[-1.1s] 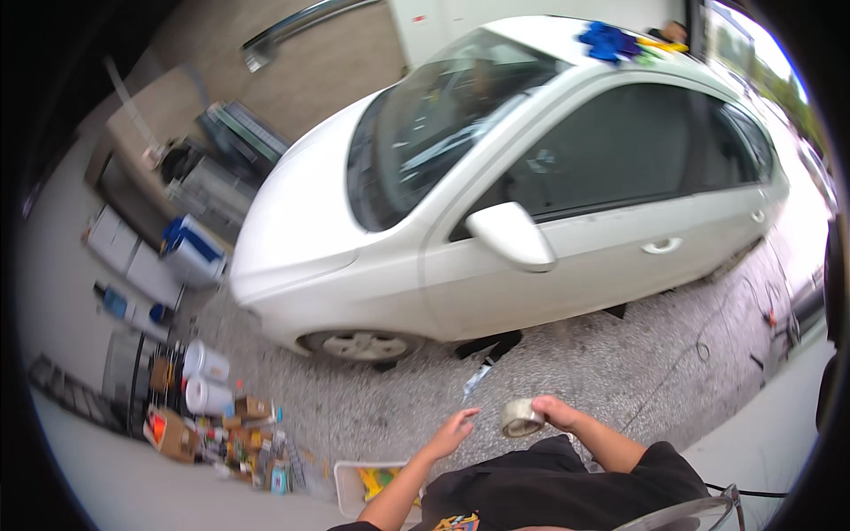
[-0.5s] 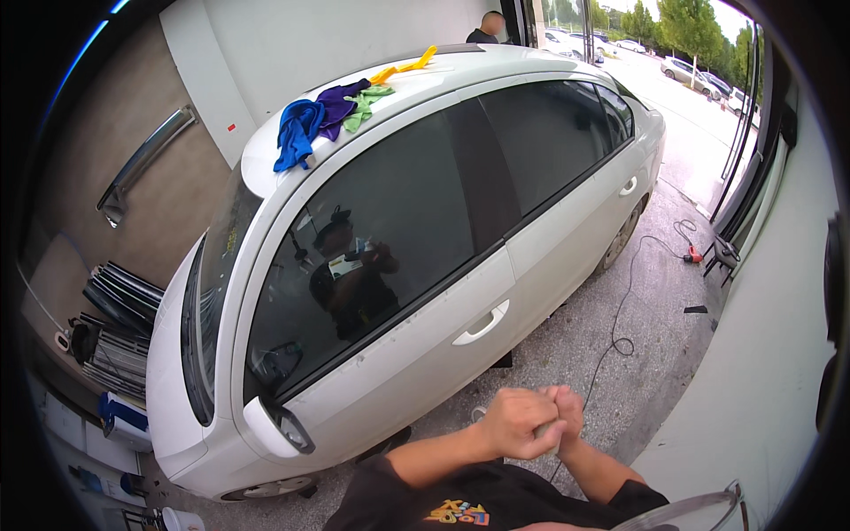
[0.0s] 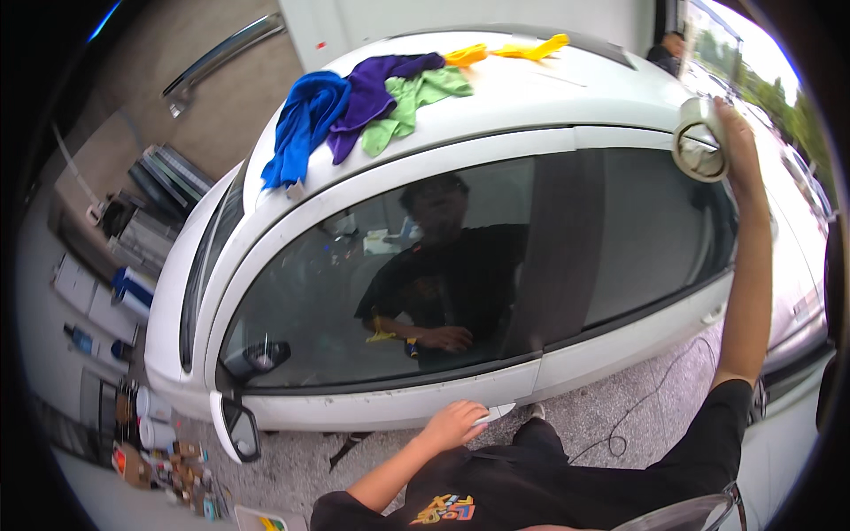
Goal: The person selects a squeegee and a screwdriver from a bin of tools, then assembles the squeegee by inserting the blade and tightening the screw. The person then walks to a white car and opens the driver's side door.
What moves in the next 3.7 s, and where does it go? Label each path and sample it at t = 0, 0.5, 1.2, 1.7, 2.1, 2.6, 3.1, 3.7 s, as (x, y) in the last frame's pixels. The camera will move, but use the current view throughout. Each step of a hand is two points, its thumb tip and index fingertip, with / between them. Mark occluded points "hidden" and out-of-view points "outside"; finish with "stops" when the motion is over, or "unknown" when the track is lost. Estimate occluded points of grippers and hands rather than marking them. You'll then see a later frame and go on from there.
roll of clear tape: (700, 141) (622, 56) hidden hidden hidden hidden hidden hidden
white car driver's door: (385, 365) (379, 367) (418, 497) outside outside stops
left hand: (481, 426)/(481, 409) (493, 420)/(478, 411) outside outside outside outside outside/(592, 530) outside

